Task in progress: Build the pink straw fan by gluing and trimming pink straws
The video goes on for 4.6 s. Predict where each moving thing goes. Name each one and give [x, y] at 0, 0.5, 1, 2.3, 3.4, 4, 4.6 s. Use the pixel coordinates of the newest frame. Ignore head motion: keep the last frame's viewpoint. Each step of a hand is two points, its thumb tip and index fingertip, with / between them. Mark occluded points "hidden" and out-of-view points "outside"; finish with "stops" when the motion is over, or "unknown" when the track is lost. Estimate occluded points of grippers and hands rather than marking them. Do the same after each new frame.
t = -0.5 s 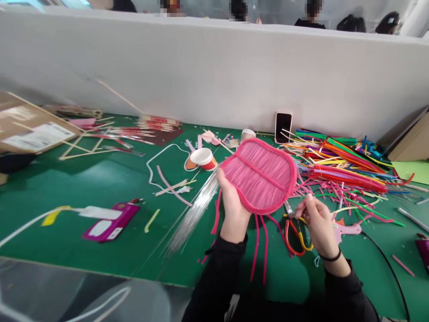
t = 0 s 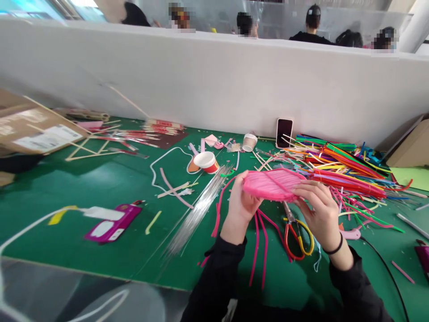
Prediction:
pink fan with wooden stick handle: [275, 184] [291, 166] [277, 175] [276, 184] [239, 177] [282, 187] [293, 210]
left hand: [251, 171]/[255, 172] [242, 171]/[250, 163] [239, 170]/[252, 165] [240, 179]/[249, 171] [204, 176]/[213, 166] [250, 172]/[258, 169] [308, 180]/[311, 177]
right hand: [296, 198]/[290, 194] [328, 181]/[326, 188] [314, 189]/[314, 195] [319, 182]/[319, 187] [327, 207]/[325, 219] [318, 198]/[310, 187] [325, 187]/[319, 185]

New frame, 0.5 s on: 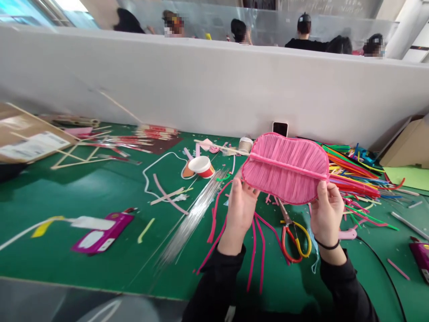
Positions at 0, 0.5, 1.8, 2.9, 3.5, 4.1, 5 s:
pink fan with wooden stick handle: [287, 168] [273, 177] [272, 187] [235, 180] [278, 189] [289, 212] [272, 172]
left hand: [238, 175]/[246, 167] [235, 174]/[248, 168] [236, 182]/[244, 175] [200, 180]/[208, 171] [246, 176]/[254, 173] [303, 181]/[306, 179] [263, 147]/[261, 139]
right hand: [323, 182]/[321, 189] [309, 191]/[310, 197] [315, 184]/[315, 188] [323, 207]/[321, 219] [313, 199]/[305, 188] [320, 189]/[315, 187] [324, 240]/[324, 238]

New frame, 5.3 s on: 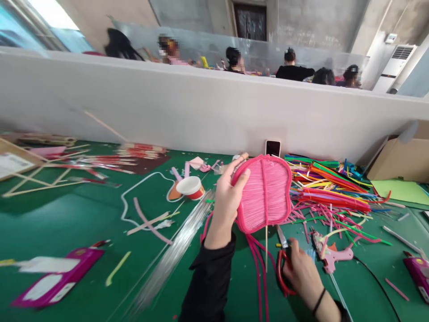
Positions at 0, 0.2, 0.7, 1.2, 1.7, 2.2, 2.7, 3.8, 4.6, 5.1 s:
pink fan with wooden stick handle: [263, 193] [260, 193] [267, 183] [262, 188] [273, 198] [273, 199] [275, 198] [276, 193] [272, 196] [277, 198]
scissors with red and yellow handles: [286, 258] [309, 258] [305, 237] [300, 213] [310, 216] [310, 212] [308, 206] [330, 211] [282, 286] [282, 286]
left hand: [249, 169]/[247, 155] [243, 172]/[238, 154] [249, 188]/[236, 167] [244, 192]/[234, 170] [261, 200]/[235, 179] [261, 202]/[221, 187] [264, 203]/[231, 193] [262, 195]/[226, 181] [258, 192]/[219, 168] [261, 197]/[225, 182]
right hand: [290, 258]/[286, 244] [300, 251]/[304, 235] [301, 224]/[295, 223] [285, 221]/[299, 189] [298, 219]/[307, 180] [304, 212]/[304, 178] [300, 206]/[313, 195] [315, 211]/[320, 204] [298, 201]/[289, 202] [285, 181]/[283, 181]

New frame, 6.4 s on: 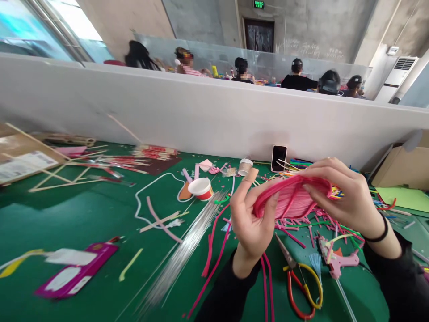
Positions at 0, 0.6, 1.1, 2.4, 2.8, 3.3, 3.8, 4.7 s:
pink fan with wooden stick handle: [292, 198] [292, 201] [286, 199] [285, 193] [286, 188] [296, 195] [299, 203] [308, 209]
scissors with red and yellow handles: [298, 276] [298, 276] [298, 276] [293, 275] [345, 272] [371, 195] [371, 189] [361, 188]
left hand: [275, 196]/[252, 176] [276, 188]/[295, 184] [284, 182]/[286, 154] [287, 168]/[290, 139] [285, 164]/[279, 123] [287, 173]/[297, 155] [291, 182]/[303, 172] [303, 192]/[295, 145]
right hand: [307, 185]/[300, 178] [293, 184]/[289, 178] [291, 180]/[289, 176] [300, 297]/[288, 266] [347, 309]/[332, 260] [367, 203]/[364, 181] [383, 200]/[359, 180] [372, 192]/[354, 187]

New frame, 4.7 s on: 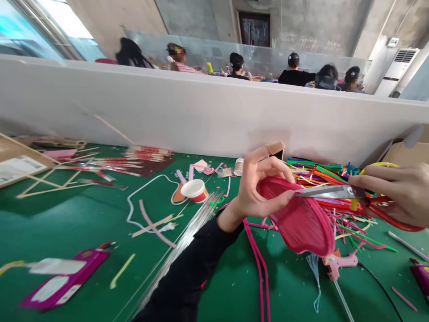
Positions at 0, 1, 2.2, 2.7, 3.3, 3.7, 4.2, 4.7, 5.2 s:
pink fan with wooden stick handle: [300, 217] [292, 212] [298, 211] [301, 211] [269, 220] [262, 232] [283, 236] [295, 230] [292, 214]
scissors with red and yellow handles: [359, 193] [345, 191] [355, 191] [373, 189] [318, 257] [291, 282] stops
left hand: [296, 196]/[283, 146] [289, 191]/[286, 152] [296, 191]/[299, 174] [300, 191]/[299, 176] [253, 210]/[257, 200] [251, 244]/[254, 221] [278, 249]/[285, 251] [280, 243]/[296, 234] [282, 234]/[300, 222]
right hand: [371, 196]/[352, 189] [338, 199]/[351, 189] [368, 181]/[366, 189] [359, 196]/[378, 192] [305, 257]/[314, 251] [297, 273]/[293, 261] [314, 240]/[310, 234] [312, 250]/[311, 245] [313, 241]/[322, 215]

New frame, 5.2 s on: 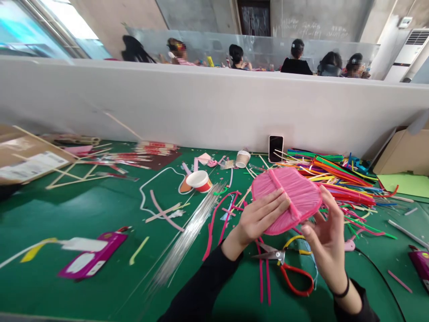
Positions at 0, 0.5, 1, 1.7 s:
pink fan with wooden stick handle: [286, 199] [294, 194] [294, 196] [302, 211]
left hand: [277, 217]/[293, 205] [266, 198]/[275, 186] [281, 208]/[268, 192] [285, 215]/[283, 199]
right hand: [306, 224]/[315, 200] [312, 207]/[309, 199] [304, 219]/[308, 210] [313, 209]/[314, 199]

